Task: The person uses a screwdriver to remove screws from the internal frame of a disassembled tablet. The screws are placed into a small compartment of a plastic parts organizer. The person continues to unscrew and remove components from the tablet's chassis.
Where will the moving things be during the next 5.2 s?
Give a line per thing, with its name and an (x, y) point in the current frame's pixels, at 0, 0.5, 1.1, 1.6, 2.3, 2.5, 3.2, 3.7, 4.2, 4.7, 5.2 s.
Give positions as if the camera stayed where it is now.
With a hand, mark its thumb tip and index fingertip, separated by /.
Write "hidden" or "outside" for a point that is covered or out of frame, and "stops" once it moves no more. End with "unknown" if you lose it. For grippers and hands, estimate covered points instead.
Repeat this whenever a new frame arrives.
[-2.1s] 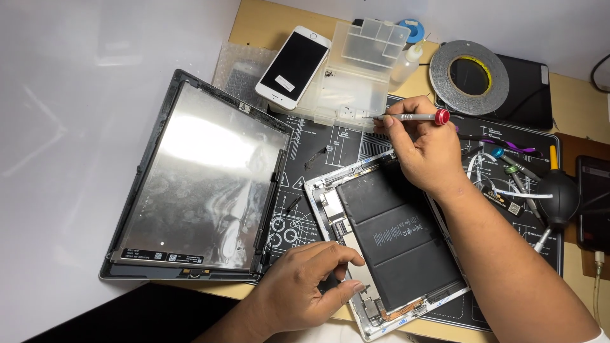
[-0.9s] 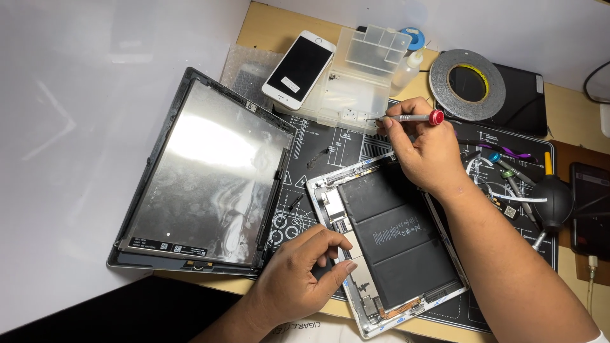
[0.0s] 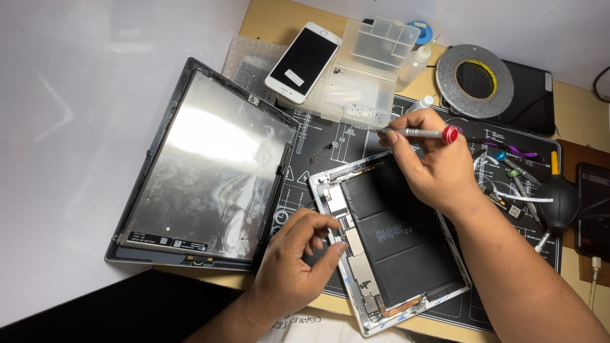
silver screwdriver with red cap: (417, 133) (403, 207) (396, 220) (395, 219) (394, 222) (393, 221) (391, 217) (387, 217) (363, 207) stops
left hand: (340, 246)/(338, 229) (337, 241)/(325, 203) (339, 241)/(327, 203) (339, 240)/(329, 203) (340, 240)/(334, 209) (340, 241)/(335, 209) (352, 247)/(335, 191) (350, 246)/(336, 191) (349, 247)/(335, 191) (348, 248)/(334, 190) (351, 245)/(329, 186)
right hand: (394, 134)/(394, 132) (379, 213)/(377, 200) (377, 224)/(372, 214) (376, 224)/(370, 215) (376, 226)/(372, 219) (375, 226)/(372, 219) (373, 222)/(370, 214) (369, 223)/(369, 213) (352, 216)/(352, 202) (376, 211)/(368, 192) (370, 209)/(372, 182)

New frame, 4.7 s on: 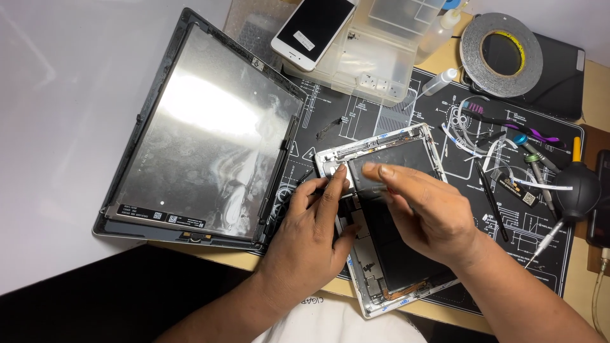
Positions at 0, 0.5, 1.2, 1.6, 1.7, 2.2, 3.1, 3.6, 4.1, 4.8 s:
silver screwdriver with red cap: (372, 188) (376, 185) (375, 186) (372, 188) (372, 187) (404, 166) (432, 85) (435, 84) (439, 86) (427, 86)
right hand: (388, 193)/(382, 172) (381, 190)/(387, 161) (373, 192)/(385, 163) (377, 191)/(382, 166) (377, 189)/(383, 168) (390, 176)/(382, 167) (413, 88)/(412, 78) (417, 86)/(409, 88) (419, 88)/(415, 80) (411, 89)/(409, 78)

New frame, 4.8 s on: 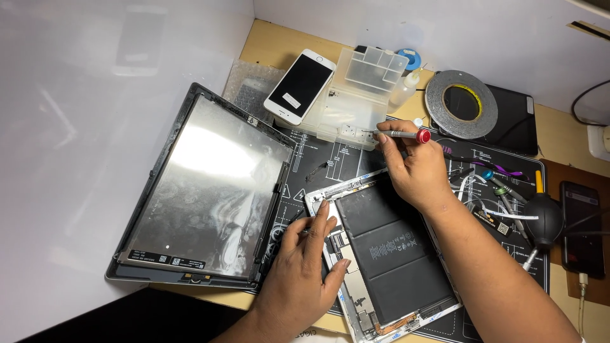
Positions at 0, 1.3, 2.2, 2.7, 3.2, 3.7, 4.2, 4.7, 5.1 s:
silver screwdriver with red cap: (398, 134) (401, 133) (412, 190) (424, 170) (408, 187) (414, 185) (408, 184) stops
open white tablet chassis with black battery: (385, 256) (385, 256) (385, 256) (381, 268) (381, 279) stops
left hand: (347, 263)/(324, 203) (346, 263)/(324, 204) (347, 263)/(325, 201) (326, 264)/(332, 209) stops
right hand: (385, 138)/(383, 128) (385, 136)/(381, 129) (393, 192)/(387, 178) (407, 175)/(402, 166) (391, 189)/(383, 179) (395, 186)/(389, 177) (393, 186)/(385, 177) stops

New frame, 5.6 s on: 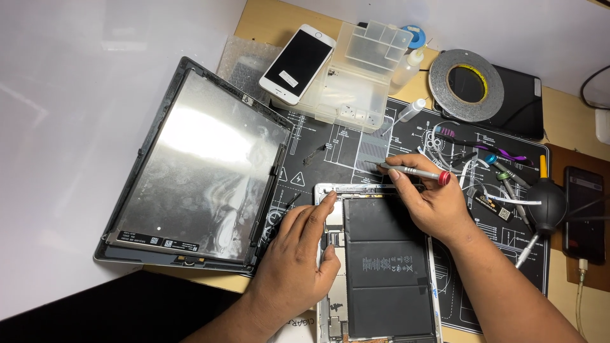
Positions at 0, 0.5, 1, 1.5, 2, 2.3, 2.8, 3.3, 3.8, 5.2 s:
silver screwdriver with red cap: (415, 171) (417, 217) (384, 248) (375, 244) (373, 246) (373, 246) (374, 245) (375, 245) (376, 245) (341, 246)
left hand: (327, 249)/(330, 195) (343, 254)/(328, 195) (342, 253)/(328, 194) (340, 252)/(329, 194) (339, 253)/(328, 195) (339, 253)/(328, 195) (334, 252)/(324, 236) (335, 251)/(326, 232) (335, 249)/(325, 233) (327, 248)/(324, 245)
right hand: (394, 173)/(387, 164) (392, 219)/(382, 204) (364, 252)/(354, 238) (355, 249)/(345, 235) (353, 250)/(343, 236) (354, 250)/(344, 236) (355, 248)/(345, 236) (355, 248)/(345, 236) (357, 248)/(346, 236) (332, 247)/(321, 226)

